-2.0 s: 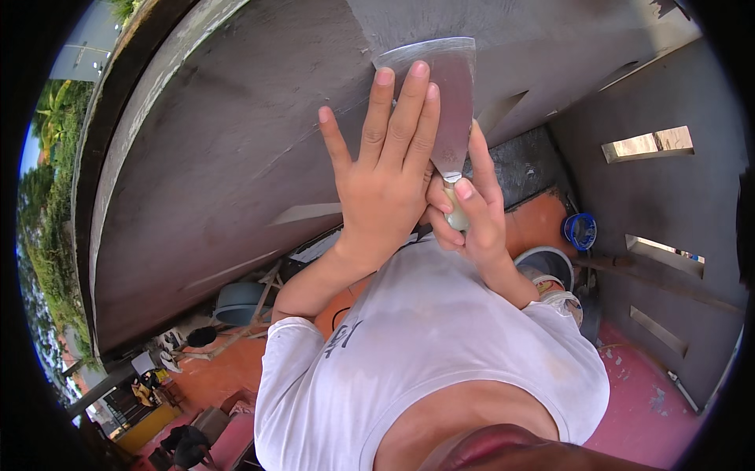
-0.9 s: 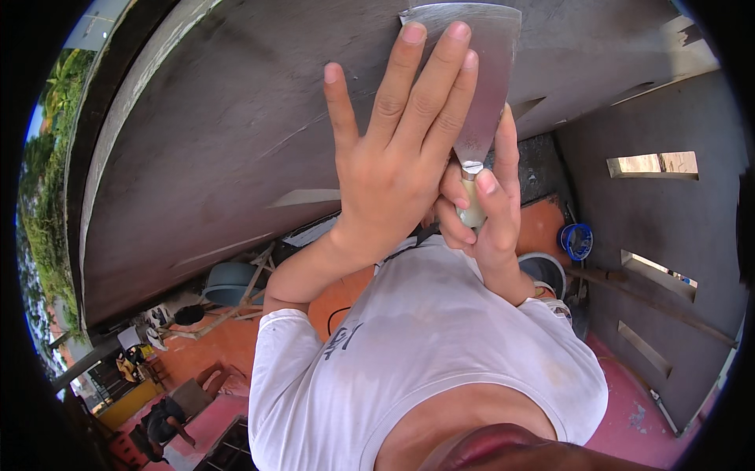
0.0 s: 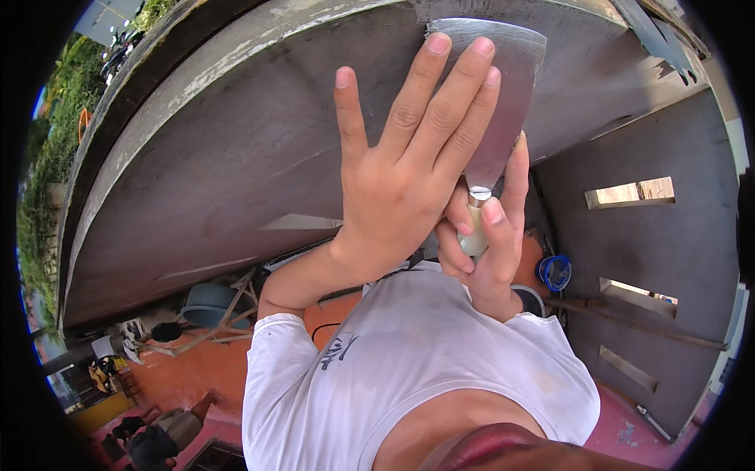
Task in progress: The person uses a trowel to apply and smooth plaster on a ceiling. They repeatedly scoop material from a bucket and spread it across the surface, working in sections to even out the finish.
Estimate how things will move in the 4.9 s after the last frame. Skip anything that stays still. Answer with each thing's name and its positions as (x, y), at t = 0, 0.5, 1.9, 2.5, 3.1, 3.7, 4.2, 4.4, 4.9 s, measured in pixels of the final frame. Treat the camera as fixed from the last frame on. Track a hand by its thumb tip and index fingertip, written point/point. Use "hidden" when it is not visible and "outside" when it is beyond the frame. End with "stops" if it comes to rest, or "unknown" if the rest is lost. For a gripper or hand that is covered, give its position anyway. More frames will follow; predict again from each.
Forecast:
metal putty knife with pale green handle: (495, 130) (487, 140) (490, 124) (456, 230) (414, 207) (452, 254) (456, 223) (479, 188) (549, 189)
left hand: (470, 140)/(481, 76) (480, 154)/(470, 88) (451, 134)/(468, 63) (400, 266)/(388, 245) (366, 334)/(359, 316) (364, 340)/(359, 327) (419, 222)/(433, 216) (435, 201)/(450, 204) (477, 184)/(497, 181)
right hand: (495, 203)/(504, 128) (487, 204)/(496, 131) (487, 200)/(505, 118) (460, 244)/(463, 227) (446, 251)/(422, 200) (456, 266)/(453, 256) (475, 249)/(468, 218) (511, 225)/(495, 187) (555, 210)/(556, 190)

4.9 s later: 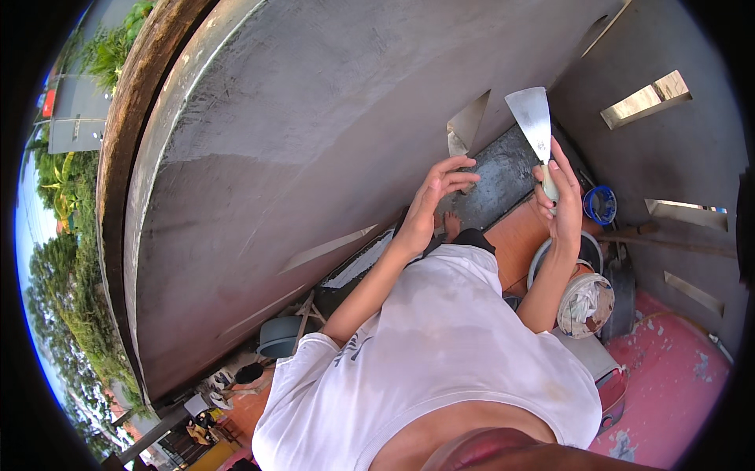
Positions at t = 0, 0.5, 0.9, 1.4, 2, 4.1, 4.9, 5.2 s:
metal putty knife with pale green handle: (539, 139) (391, 178) (379, 173) (389, 182) (382, 185) (377, 187) (374, 181) (373, 180)
left hand: (432, 178)/(468, 157) (369, 178)/(448, 180) (381, 166)/(403, 216) (350, 156)/(425, 152) (321, 167)/(398, 200) (311, 173)/(388, 200) (308, 164)/(383, 187) (307, 163)/(385, 187)
right hand: (552, 163)/(549, 137) (430, 215)/(405, 179) (426, 220)/(404, 221) (422, 218)/(405, 244) (416, 234)/(396, 253) (415, 236)/(393, 252) (413, 223)/(398, 253) (414, 224)/(400, 252)

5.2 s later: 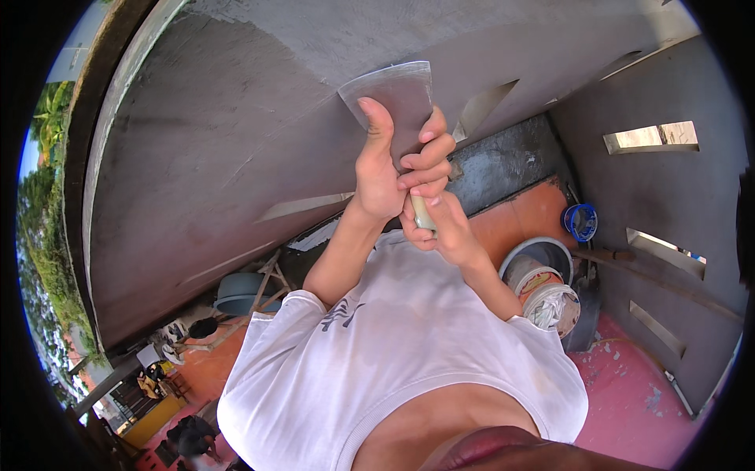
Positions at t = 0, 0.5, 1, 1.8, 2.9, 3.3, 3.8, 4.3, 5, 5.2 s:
metal putty knife with pale green handle: (403, 132) (410, 135) (407, 131) (399, 135) (402, 119) (413, 116) (416, 110) (418, 117) (423, 103) (417, 96)
left hand: (340, 95)/(419, 141) (346, 96)/(422, 145) (336, 89)/(421, 142) (336, 84)/(412, 146) (314, 57)/(418, 130) (319, 48)/(429, 133) (322, 53)/(427, 131) (333, 62)/(426, 136) (317, 43)/(428, 125) (313, 44)/(420, 125)
right hand: (434, 189)/(408, 217) (437, 192)/(414, 220) (434, 192)/(410, 219) (429, 199)/(399, 230) (439, 189)/(407, 220) (450, 196)/(417, 222) (446, 190)/(415, 222) (444, 195)/(414, 223) (449, 192)/(413, 225) (446, 188)/(410, 222)

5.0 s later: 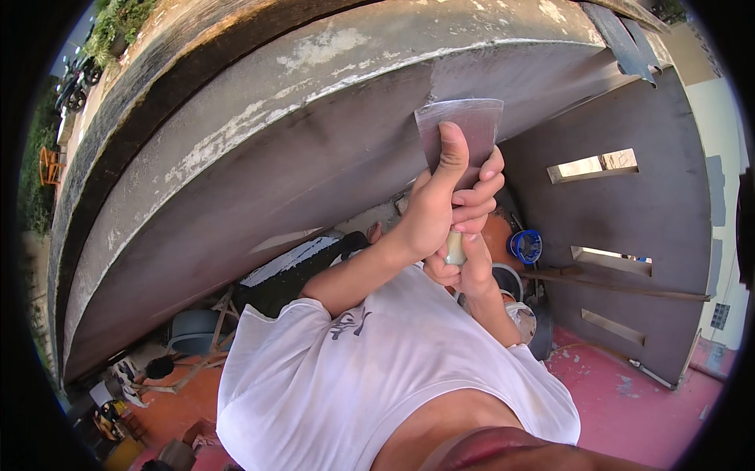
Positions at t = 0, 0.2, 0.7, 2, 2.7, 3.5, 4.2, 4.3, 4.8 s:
metal putty knife with pale green handle: (472, 165) (469, 160) (480, 157) (476, 147) (471, 153) (463, 162) (457, 155) (451, 143) (454, 155)
left hand: (435, 115)/(482, 182) (432, 115)/(477, 181) (443, 107)/(488, 181) (437, 82)/(489, 172) (439, 91)/(488, 180) (428, 100)/(480, 178) (426, 100)/(475, 174) (416, 90)/(473, 168) (413, 94)/(475, 176)
right hand: (474, 225)/(439, 251) (474, 222)/(438, 249) (477, 226)/(440, 250) (468, 225)/(418, 233) (463, 227)/(420, 236) (468, 226)/(429, 251) (468, 221)/(434, 258) (469, 222)/(431, 255) (463, 225)/(433, 266)

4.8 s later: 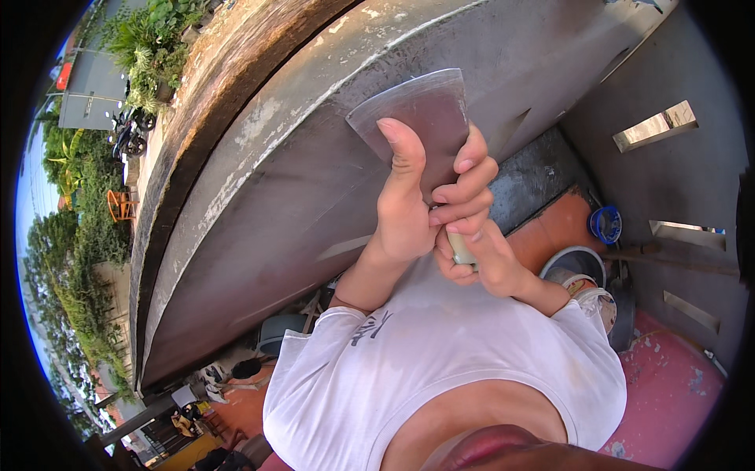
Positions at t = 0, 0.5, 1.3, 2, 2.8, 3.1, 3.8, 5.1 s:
metal putty knife with pale green handle: (438, 153) (462, 168) (459, 186) (460, 171) (446, 175) (446, 174) (447, 166) (460, 156)
left hand: (354, 114)/(455, 172) (413, 135)/(473, 178) (416, 146)/(479, 190) (401, 143)/(487, 168) (393, 145)/(464, 185) (390, 145)/(464, 184) (375, 135)/(465, 181) (403, 119)/(476, 174)
right hand: (470, 222)/(453, 264) (485, 216)/(465, 246) (489, 234)/(459, 244) (489, 218)/(475, 204) (458, 233)/(441, 220) (460, 232)/(443, 218) (459, 235)/(441, 217) (469, 240)/(448, 225)

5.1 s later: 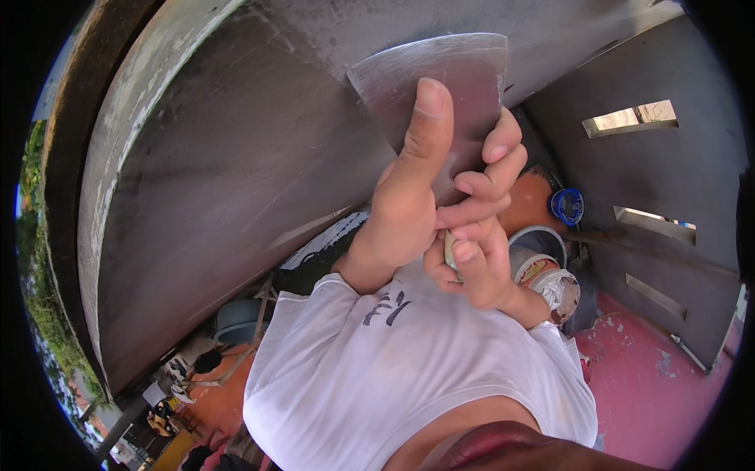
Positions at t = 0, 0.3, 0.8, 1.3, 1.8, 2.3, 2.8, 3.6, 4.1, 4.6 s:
metal putty knife with pale green handle: (460, 135) (463, 131) (472, 137) (473, 140) (435, 118) (473, 140) (470, 141) (458, 113) (453, 118) (461, 109)
left hand: (389, 74)/(484, 163) (399, 62)/(486, 164) (435, 71)/(488, 162) (445, 72)/(488, 158) (447, 55)/(495, 158) (440, 55)/(499, 163) (439, 45)/(500, 164) (470, 20)/(521, 157) (457, 37)/(510, 156) (464, 12)/(524, 154)
right hand: (459, 244)/(430, 223) (458, 248)/(431, 223) (467, 242)/(435, 224) (465, 238)/(434, 222) (474, 241)/(432, 223) (468, 252)/(435, 231) (463, 252)/(440, 231) (485, 254)/(437, 229) stops

